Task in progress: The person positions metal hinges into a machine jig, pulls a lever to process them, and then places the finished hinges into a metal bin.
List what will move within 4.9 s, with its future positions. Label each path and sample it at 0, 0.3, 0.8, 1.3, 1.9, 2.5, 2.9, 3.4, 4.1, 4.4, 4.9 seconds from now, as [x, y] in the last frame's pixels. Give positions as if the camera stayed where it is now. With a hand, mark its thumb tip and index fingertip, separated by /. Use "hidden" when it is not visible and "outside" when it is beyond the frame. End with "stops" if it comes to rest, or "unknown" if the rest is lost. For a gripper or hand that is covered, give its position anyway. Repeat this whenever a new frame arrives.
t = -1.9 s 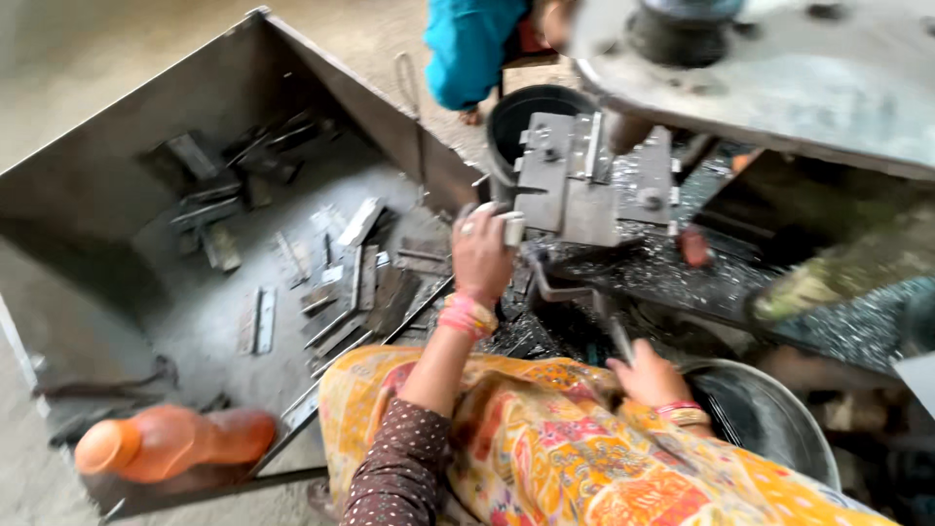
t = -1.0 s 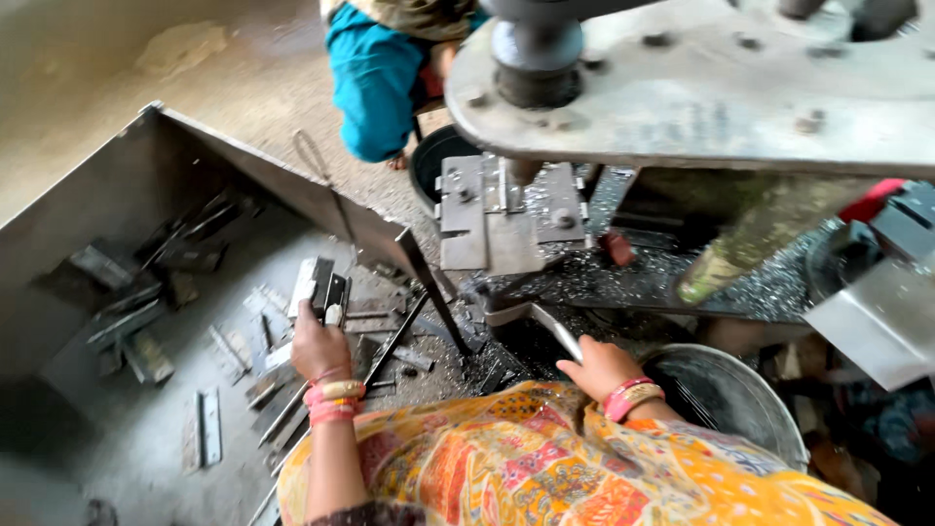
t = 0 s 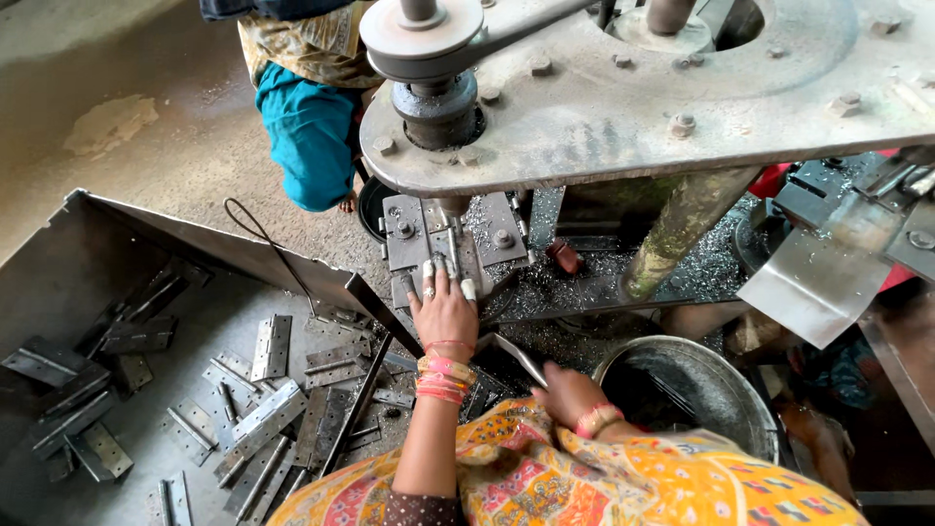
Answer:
steel hinge: [451, 257] [455, 260] [446, 246] [450, 241] [449, 226] [468, 297] [436, 266] [447, 281] [451, 249] [446, 244] [450, 237]
left hand: [467, 295]/[450, 280] [466, 305]/[454, 291] [457, 290]/[450, 276] [457, 270]/[451, 262] [447, 254]/[444, 250] [466, 330]/[456, 311] [442, 270]/[433, 264] [463, 319]/[439, 292] [456, 289]/[451, 279] [455, 281]/[444, 271] [460, 274]/[451, 264]
right hand: [532, 387]/[550, 376] [530, 394]/[549, 378] [533, 395]/[551, 383] [533, 397]/[550, 384] [534, 393]/[550, 382] [514, 347]/[535, 317] [516, 353]/[533, 320] [518, 360]/[530, 331] [527, 384]/[546, 363] [531, 395]/[545, 380] [530, 394]/[548, 378]

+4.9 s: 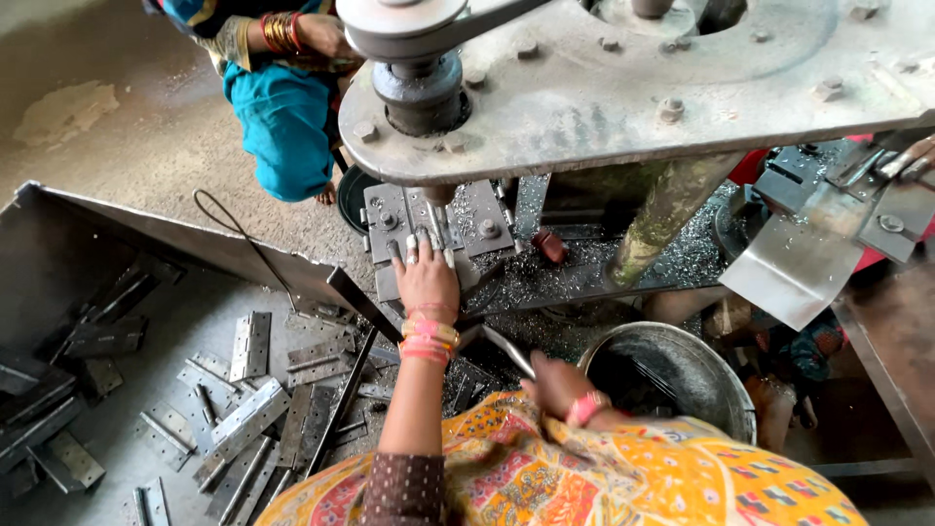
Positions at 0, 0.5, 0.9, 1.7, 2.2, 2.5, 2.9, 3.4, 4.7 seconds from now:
steel hinge: [432, 225] [435, 217] [423, 213] [423, 213] [423, 213] [423, 213] [430, 206] [427, 203] hidden
steel hinge: [250, 416] [250, 416] [250, 416] [254, 407] [345, 284] [445, 275] [440, 248] [440, 251] [439, 238]
left hand: [444, 262]/[434, 253] [433, 254]/[430, 245] [400, 301]/[389, 281] [251, 409]/[252, 399] [354, 302]/[335, 284] [466, 308]/[443, 293] [457, 281]/[441, 273] [455, 287]/[442, 280] [448, 261]/[439, 250]

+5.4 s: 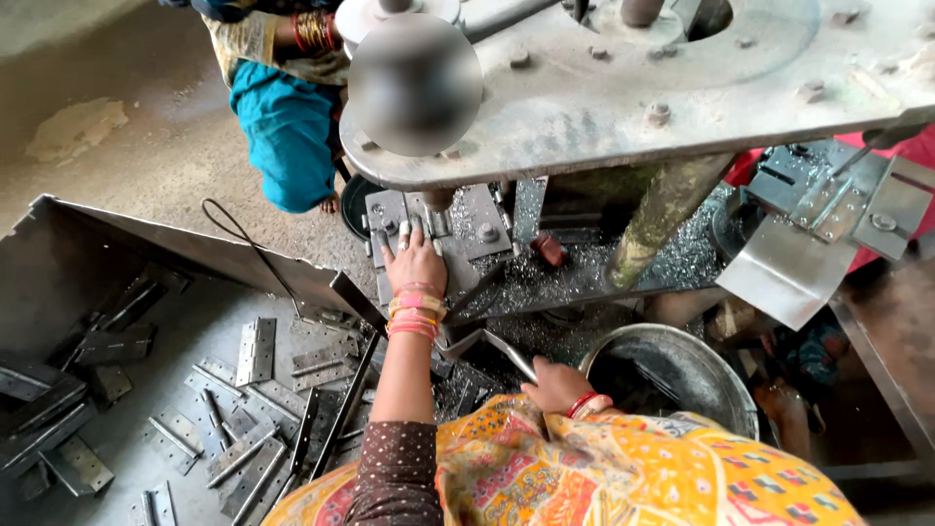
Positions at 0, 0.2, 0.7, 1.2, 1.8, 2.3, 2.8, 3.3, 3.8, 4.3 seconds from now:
steel hinge: [430, 219] [433, 237] [457, 304] [417, 272] [433, 248] [434, 257] [429, 244] [430, 233] [428, 221] [420, 221]
left hand: [431, 253]/[429, 246] [439, 272]/[434, 265] [439, 311]/[433, 302] [418, 306]/[394, 286] [449, 299]/[438, 288] [445, 303]/[435, 284] [440, 278]/[427, 262] [442, 272]/[431, 259] [429, 259]/[425, 249] [352, 339]/[343, 310]
right hand: [525, 392]/[541, 378] [514, 362]/[532, 345] [514, 352]/[524, 322] [506, 365]/[516, 337] [520, 381]/[537, 364] [523, 389]/[538, 378] [520, 384]/[536, 372] [518, 385]/[536, 373] [515, 380]/[537, 367] [529, 388]/[553, 379]

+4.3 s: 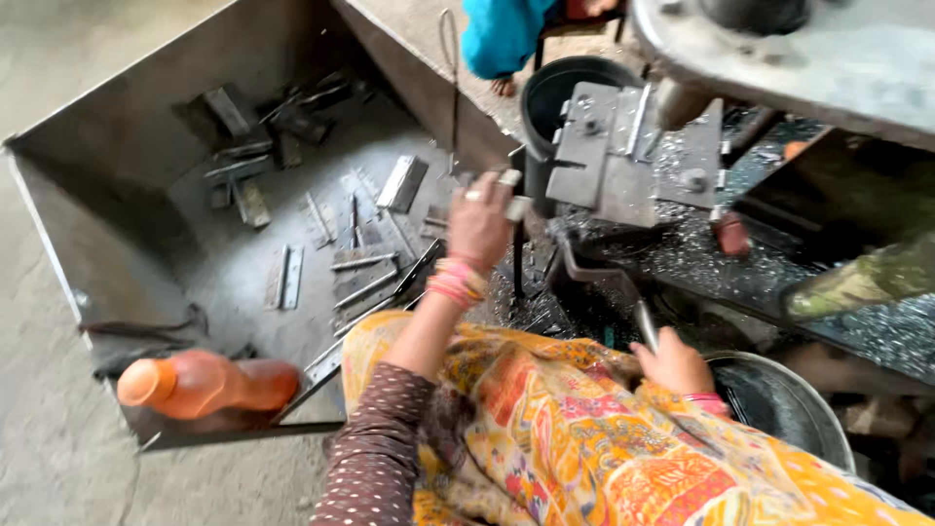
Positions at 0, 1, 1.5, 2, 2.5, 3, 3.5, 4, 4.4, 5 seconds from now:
steel hinge: [365, 288] [375, 279] [542, 177] [633, 173] [632, 159] [629, 161] [629, 166] [629, 166] [630, 139] [641, 131]
left hand: [499, 217]/[504, 187] [362, 281]/[363, 263] [501, 192]/[506, 156] [609, 220]/[598, 205] [609, 200]/[601, 183] [608, 205]/[600, 185] [607, 214]/[597, 198] [609, 209]/[602, 194] [603, 203]/[595, 192] [614, 194]/[608, 178]
right hand: [634, 345]/[661, 349] [639, 338]/[665, 341] [620, 338]/[644, 339] [627, 324]/[656, 322] [629, 322]/[657, 322] [630, 327]/[655, 328] [624, 321]/[650, 322] [630, 330]/[654, 328] [627, 339]/[649, 337] [624, 342]/[645, 342]

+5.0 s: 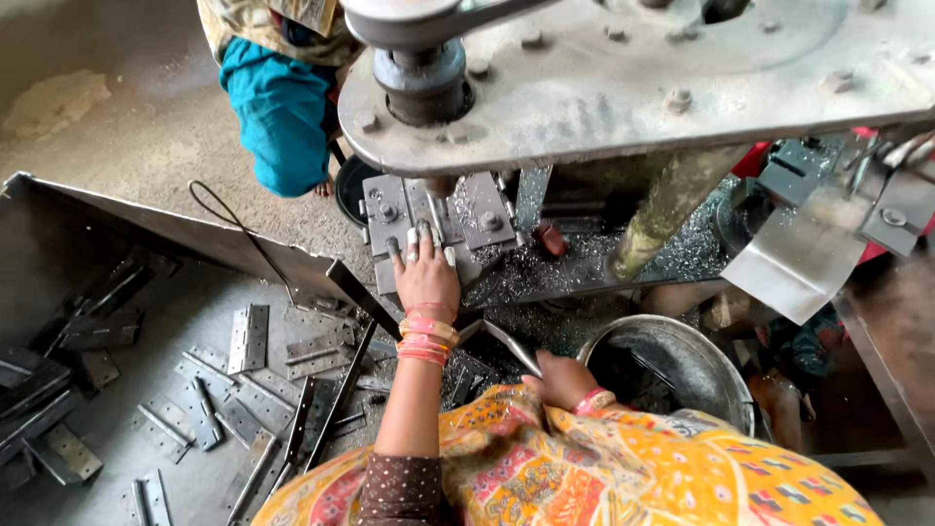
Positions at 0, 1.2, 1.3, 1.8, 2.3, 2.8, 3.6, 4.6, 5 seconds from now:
steel hinge: [434, 221] [469, 309] [446, 295] [424, 269] [442, 250] [431, 241] [436, 239] [428, 223] [428, 223]
steel hinge: [305, 419] [305, 419] [305, 419] [305, 419] [305, 419] [305, 419] [305, 419] [303, 425] [294, 312]
left hand: [448, 270]/[437, 257] [450, 322]/[445, 308] [438, 306]/[428, 294] [438, 306]/[412, 279] [453, 293]/[440, 284] [444, 276]/[431, 264] [443, 274]/[437, 259] [307, 430]/[296, 423] [306, 338]/[297, 338]
right hand: [524, 390]/[542, 379] [510, 355]/[525, 327] [510, 355]/[526, 328] [510, 380]/[526, 351] [526, 380]/[541, 370] [521, 381]/[536, 365] [518, 385]/[535, 366] [525, 382]/[549, 367] [515, 383]/[536, 368]

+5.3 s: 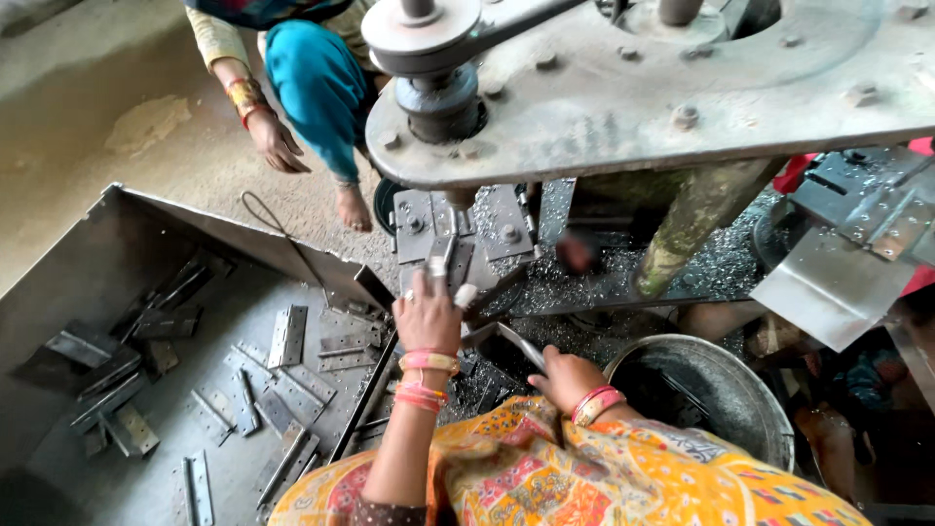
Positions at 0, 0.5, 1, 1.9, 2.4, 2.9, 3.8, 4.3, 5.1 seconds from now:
steel hinge: [450, 263] [467, 253] [464, 253] [461, 242] [462, 234] [462, 219] [473, 292] [449, 268] [466, 258]
left hand: [453, 299]/[437, 274] [476, 295]/[465, 281] [477, 295]/[464, 281] [470, 268]/[460, 262] [471, 265]/[462, 252] [462, 247]/[459, 243] [467, 303]/[460, 297] [451, 300]/[428, 275] [476, 296]/[464, 283]
right hand: [531, 377]/[551, 362] [533, 379]/[554, 363] [533, 372]/[554, 357] [548, 387]/[565, 375] [542, 385]/[560, 373] [541, 383]/[559, 371] [531, 343]/[548, 312] [530, 353]/[542, 323] [543, 396]/[557, 369]

